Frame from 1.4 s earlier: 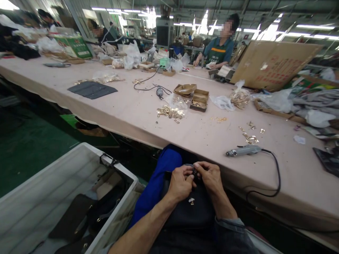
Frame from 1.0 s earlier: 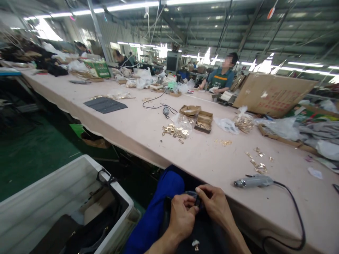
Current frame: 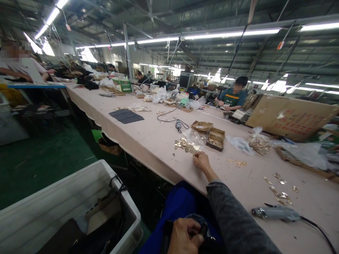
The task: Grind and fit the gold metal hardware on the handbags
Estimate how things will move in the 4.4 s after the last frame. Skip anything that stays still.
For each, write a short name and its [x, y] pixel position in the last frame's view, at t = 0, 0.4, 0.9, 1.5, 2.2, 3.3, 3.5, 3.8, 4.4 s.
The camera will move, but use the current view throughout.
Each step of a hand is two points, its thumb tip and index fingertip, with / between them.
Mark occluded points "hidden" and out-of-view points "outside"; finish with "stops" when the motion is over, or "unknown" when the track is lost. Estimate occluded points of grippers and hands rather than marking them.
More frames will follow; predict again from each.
black handbag: [204, 243] outside outside outside outside outside outside outside outside
small gold hardware plate: [195, 154] [216, 201] [206, 231] [203, 237] [203, 230] [201, 227] [204, 230] [206, 229] [204, 231]
left hand: [196, 243]/[201, 233] [201, 234]/[204, 233] [203, 237]/[214, 238] [201, 239]/[212, 243] [203, 238]/[209, 237] [204, 234]/[207, 230] [208, 234]/[209, 234] [212, 233]/[211, 242] [208, 234]/[209, 244]
right hand: [194, 157]/[194, 160] [216, 204]/[216, 195] [212, 227]/[208, 222] [209, 228]/[204, 222] [208, 230]/[203, 222] [208, 231]/[200, 221] [207, 227]/[203, 226] [206, 225]/[203, 223] [209, 232]/[202, 227]

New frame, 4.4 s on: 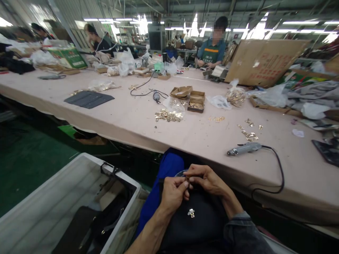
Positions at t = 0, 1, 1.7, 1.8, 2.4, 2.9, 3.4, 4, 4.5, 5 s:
black handbag: [193, 217] [195, 203] [195, 199] [195, 198] [195, 196] [195, 197] [194, 198] stops
gray corded electric screwdriver: [245, 149] [247, 146] [235, 141] [234, 141] [232, 140] [233, 141] [234, 141] stops
right hand: [191, 179]/[185, 177] [242, 140]/[248, 144] [235, 131]/[237, 136] [234, 131]/[237, 136] [230, 132]/[234, 135] [231, 132]/[234, 135] [231, 133]/[235, 136] [233, 133]/[235, 136] stops

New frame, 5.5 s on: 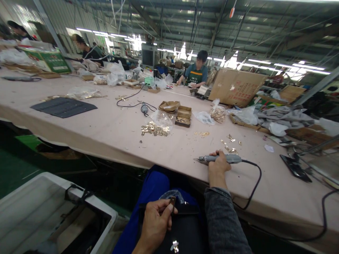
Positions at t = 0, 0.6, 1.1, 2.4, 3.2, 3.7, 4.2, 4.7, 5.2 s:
black handbag: [178, 233] [178, 234] [178, 233] [178, 233] [177, 233] [178, 233] [177, 234] [174, 245] outside
gray corded electric screwdriver: [220, 159] [223, 162] [222, 161] [223, 163] [224, 163] [224, 163] [224, 164] [227, 168] [207, 187]
right hand: [220, 150]/[222, 154] [223, 152]/[225, 156] [222, 152]/[225, 157] [223, 153]/[226, 158] [224, 154]/[226, 159] [224, 154]/[227, 159] [224, 155]/[228, 160] [225, 157]/[228, 162] [202, 172]/[207, 177]

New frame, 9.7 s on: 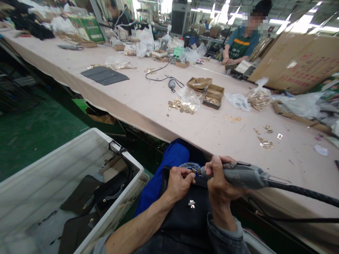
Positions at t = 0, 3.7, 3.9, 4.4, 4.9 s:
black handbag: [190, 205] [204, 181] [201, 199] [196, 207] [194, 206]
gray corded electric screwdriver: hidden [255, 130] [266, 139] [250, 179] [245, 181]
small gold hardware plate: [193, 171] [199, 166] [200, 167] [197, 169] [196, 168]
left hand: [194, 173]/[196, 181] [203, 169]/[202, 173] [204, 171]/[203, 174] [199, 174]/[201, 172] [197, 173]/[200, 172]

